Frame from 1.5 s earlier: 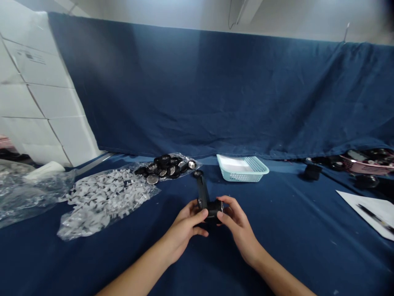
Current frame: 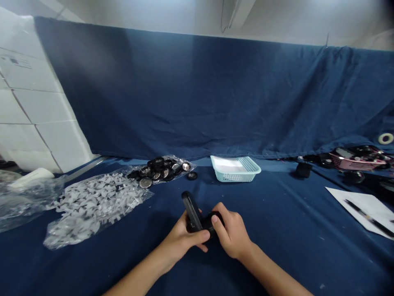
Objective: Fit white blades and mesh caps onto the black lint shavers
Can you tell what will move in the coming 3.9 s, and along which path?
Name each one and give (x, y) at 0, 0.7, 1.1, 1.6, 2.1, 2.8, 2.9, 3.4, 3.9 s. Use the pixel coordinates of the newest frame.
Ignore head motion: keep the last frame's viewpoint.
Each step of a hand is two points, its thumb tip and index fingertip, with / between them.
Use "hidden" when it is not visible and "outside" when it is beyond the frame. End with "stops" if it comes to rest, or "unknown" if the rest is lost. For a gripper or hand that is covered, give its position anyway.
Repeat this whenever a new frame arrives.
black lint shaver with mesh cap: (198, 221) (199, 223) (197, 223) (199, 226) (197, 228) (193, 222) (193, 222) (203, 228) (198, 221)
left hand: (210, 232)/(203, 213) (212, 238)/(204, 216) (208, 229)/(202, 214) (211, 232)/(204, 219) (203, 227)/(202, 224) (206, 229)/(197, 214) (205, 228)/(196, 212) (201, 236)/(201, 210) (202, 227)/(199, 205)
right hand: (213, 216)/(213, 219) (215, 216)/(215, 222) (213, 219)/(212, 225) (215, 229)/(215, 232) (212, 233)/(210, 231) (209, 219)/(206, 223) (209, 216)/(206, 222) (210, 207)/(205, 214) (215, 205)/(214, 201)

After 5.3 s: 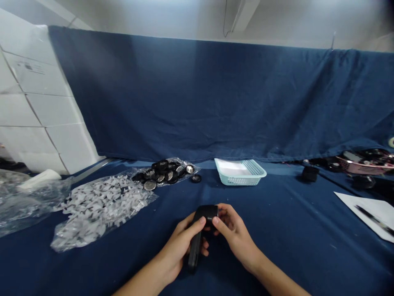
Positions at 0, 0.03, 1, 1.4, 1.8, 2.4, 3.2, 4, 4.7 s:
black lint shaver with mesh cap: (199, 230) (199, 231) (200, 229) (200, 235) (204, 230) (215, 219) (210, 207) (213, 211) (215, 217)
left hand: (204, 217)/(208, 216) (204, 216)/(208, 217) (206, 219)/(203, 207) (195, 210)/(215, 234) (196, 210)/(216, 230) (204, 220)/(213, 230) (204, 220)/(212, 221) (208, 228)/(218, 226) (215, 242)/(223, 243)
right hand: (214, 218)/(214, 209) (214, 220)/(214, 208) (217, 215)/(215, 206) (209, 228)/(214, 204) (213, 220)/(218, 204) (220, 209)/(228, 198) (221, 208)/(216, 206) (225, 206)/(211, 214) (226, 209)/(206, 214)

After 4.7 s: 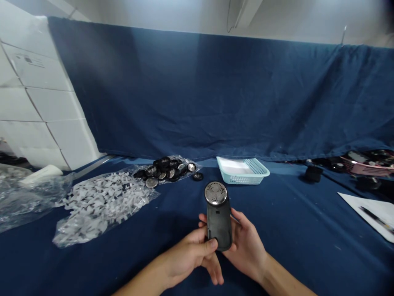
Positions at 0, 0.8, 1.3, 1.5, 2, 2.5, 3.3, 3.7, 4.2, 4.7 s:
black lint shaver with mesh cap: (219, 216) (219, 220) (220, 222) (221, 226) (221, 223) (220, 220) (222, 221) (225, 219) (218, 253) (219, 253)
left hand: (219, 241)/(227, 242) (223, 248)/(230, 245) (221, 252)/(228, 250) (221, 256)/(232, 256) (218, 243)/(225, 250) (215, 235)/(223, 244) (224, 241)/(230, 238) (230, 251)/(225, 247) (217, 243)/(203, 207) (216, 240)/(202, 209)
right hand: (231, 208)/(210, 213) (228, 209)/(209, 216) (230, 208)/(208, 216) (231, 208)/(206, 217) (234, 207)/(215, 210) (234, 207)/(216, 208) (235, 205)/(213, 210) (236, 203)/(212, 211) (220, 222)/(207, 252) (220, 223)/(211, 249)

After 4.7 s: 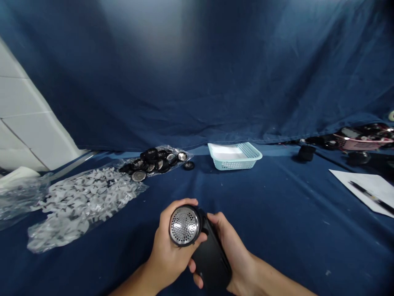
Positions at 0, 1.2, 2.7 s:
black lint shaver with mesh cap: (203, 247) (201, 234) (203, 243)
left hand: (200, 233)/(184, 203) (191, 228)/(185, 200) (191, 234)/(187, 208)
right hand: (207, 214)/(195, 243) (208, 214)/(189, 215) (207, 217)/(186, 248)

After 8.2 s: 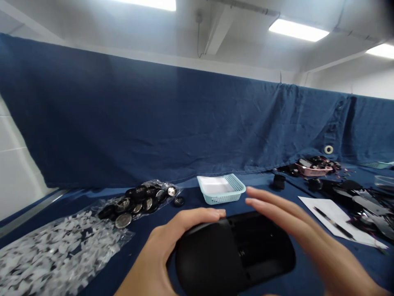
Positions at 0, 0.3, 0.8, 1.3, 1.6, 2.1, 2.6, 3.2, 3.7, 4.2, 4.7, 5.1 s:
black lint shaver with mesh cap: (234, 252) (235, 254) (225, 245) (224, 249) (224, 245) (225, 259) (221, 256) (224, 234) (225, 251) (225, 251) (225, 252) (225, 256)
left hand: outside/(214, 216) outside/(205, 216) (206, 288)/(209, 215) (200, 288)/(217, 214) (201, 279)/(219, 214) outside/(219, 224) outside/(223, 221) (227, 292)/(207, 200) (216, 218)/(218, 235) (215, 216)/(211, 234) (215, 216)/(212, 234) (218, 220)/(215, 236)

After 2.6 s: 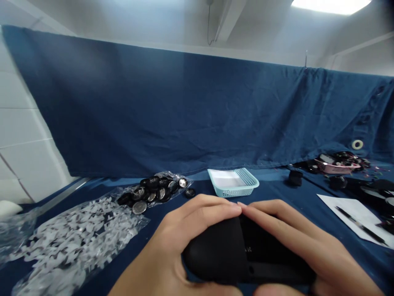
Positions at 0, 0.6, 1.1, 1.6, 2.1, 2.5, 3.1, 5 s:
black lint shaver with mesh cap: (245, 251) (245, 228) (242, 244) (240, 244) (240, 245) (241, 248) (246, 255) (304, 181)
left hand: outside/(247, 215) (250, 288)/(225, 192) (233, 211)/(234, 228) (230, 209)/(226, 226) (230, 209)/(226, 226) (233, 213)/(230, 228) (224, 199)/(231, 210) (241, 281)/(243, 272)
right hand: (259, 292)/(243, 210) (259, 245)/(243, 205) (236, 220)/(230, 254) (234, 219)/(233, 253) (234, 218)/(231, 256) (236, 223)/(232, 257) (243, 220)/(229, 256) (302, 184)/(303, 182)

